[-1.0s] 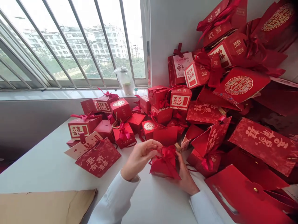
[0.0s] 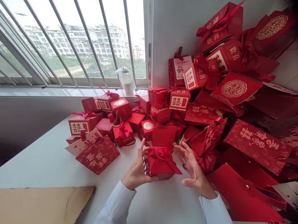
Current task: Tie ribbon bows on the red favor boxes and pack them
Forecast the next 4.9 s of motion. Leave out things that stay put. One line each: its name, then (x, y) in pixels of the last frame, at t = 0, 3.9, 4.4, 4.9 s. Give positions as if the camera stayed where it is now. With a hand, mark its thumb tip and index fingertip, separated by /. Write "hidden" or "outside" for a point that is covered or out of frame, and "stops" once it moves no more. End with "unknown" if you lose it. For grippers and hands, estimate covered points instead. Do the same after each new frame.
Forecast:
red favor box with pink-red ribbon and cord handle: (123, 134) (123, 134) (123, 134) (129, 137)
right hand: (181, 179)/(181, 143) outside unknown

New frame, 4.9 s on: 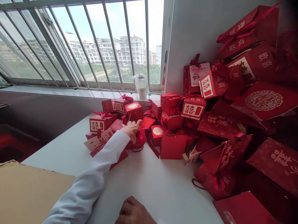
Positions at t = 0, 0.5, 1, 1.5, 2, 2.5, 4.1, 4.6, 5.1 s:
red favor box with pink-red ribbon and cord handle: (138, 139) (145, 155) (153, 162) (175, 185) (176, 189) (177, 190) (172, 192) (174, 202) (169, 193)
red box with round gold emblem and lettering: (134, 112) (134, 112) (134, 134) (138, 144) stops
left hand: (140, 143)/(144, 122) (145, 161)/(146, 133) (144, 153)/(146, 140) (160, 168)/(166, 156) (181, 174)/(177, 171) (158, 183)/(155, 187) (170, 176)/(166, 178) (165, 154)/(162, 158) (167, 154)/(172, 154)
right hand: outside (157, 180)/(164, 161) (149, 174)/(166, 154) (175, 203)/(194, 176) (188, 188)/(186, 179) (196, 192)/(191, 189) (176, 189)/(169, 182) unknown

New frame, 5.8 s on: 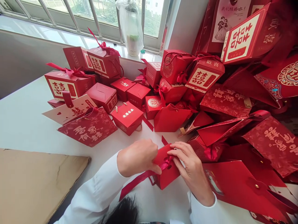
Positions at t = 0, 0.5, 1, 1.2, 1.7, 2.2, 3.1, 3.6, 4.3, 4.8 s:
red favor box with pink-red ribbon and cord handle: (166, 167) (175, 159) (174, 158) (176, 158) (175, 155) (173, 151) (168, 149) stops
left hand: (161, 171)/(146, 169) (152, 155)/(152, 161) (168, 160)/(155, 165) (166, 158)/(157, 160) (164, 140)/(160, 146) (156, 142)/(155, 149) (171, 143)/(169, 145) (171, 140)/(171, 143) (172, 135)/(170, 140) (171, 141)/(173, 143)
right hand: (176, 155)/(168, 154) (193, 153)/(188, 147) (190, 163)/(188, 171) (187, 163)/(189, 177) (187, 161)/(195, 153) (173, 163)/(195, 134) (177, 145)/(174, 146) (177, 145)/(177, 143) (178, 143)/(176, 142) (179, 143)/(178, 140)

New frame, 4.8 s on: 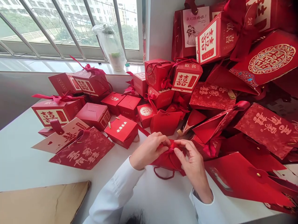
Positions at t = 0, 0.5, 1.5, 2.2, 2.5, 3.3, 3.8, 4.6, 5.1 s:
left hand: (168, 147)/(170, 149) (170, 148)/(168, 150) (164, 155)/(168, 150) (169, 153)/(166, 153) (165, 150)/(166, 150) (159, 158)/(151, 159) (136, 150)/(140, 155) (159, 152)/(154, 154) (164, 157)/(154, 155)
right hand: (176, 148)/(174, 144) (181, 146)/(179, 147) (184, 145)/(183, 138) (185, 149)/(182, 153) (190, 155)/(184, 161) (178, 150)/(180, 145) (179, 151)/(180, 144) (176, 152)/(177, 148) (178, 147)/(181, 138)

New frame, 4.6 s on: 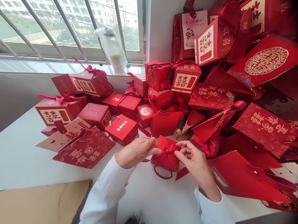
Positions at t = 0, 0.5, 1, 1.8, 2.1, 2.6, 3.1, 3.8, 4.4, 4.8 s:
left hand: (159, 151)/(154, 152) (164, 156)/(154, 154) (163, 153)/(154, 155) (158, 154)/(148, 156) (157, 155)/(147, 158) (154, 156)/(147, 156) (154, 156)/(146, 156) (156, 156)/(151, 156) (166, 155)/(166, 155) (167, 151)/(166, 150)
right hand: (175, 151)/(177, 147) (177, 146)/(181, 137) (180, 147)/(184, 139) (178, 146)/(182, 138) (176, 142)/(180, 132) (170, 147)/(172, 141) (172, 141)/(175, 131) (173, 140)/(176, 132) (170, 141)/(172, 134) (170, 142)/(172, 135)

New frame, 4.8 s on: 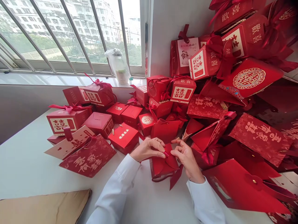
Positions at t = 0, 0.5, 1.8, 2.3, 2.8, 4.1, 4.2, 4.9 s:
left hand: (167, 158)/(166, 158) (167, 160)/(167, 159) (168, 156)/(163, 146) (163, 151)/(166, 150) (166, 150)/(169, 149) (164, 150)/(168, 150) stops
right hand: (170, 150)/(172, 143) (171, 151)/(172, 144) (165, 141)/(169, 134) (164, 156)/(168, 148) (168, 154)/(171, 150) (171, 154)/(166, 158) (170, 160)/(171, 164) (177, 157)/(171, 161)

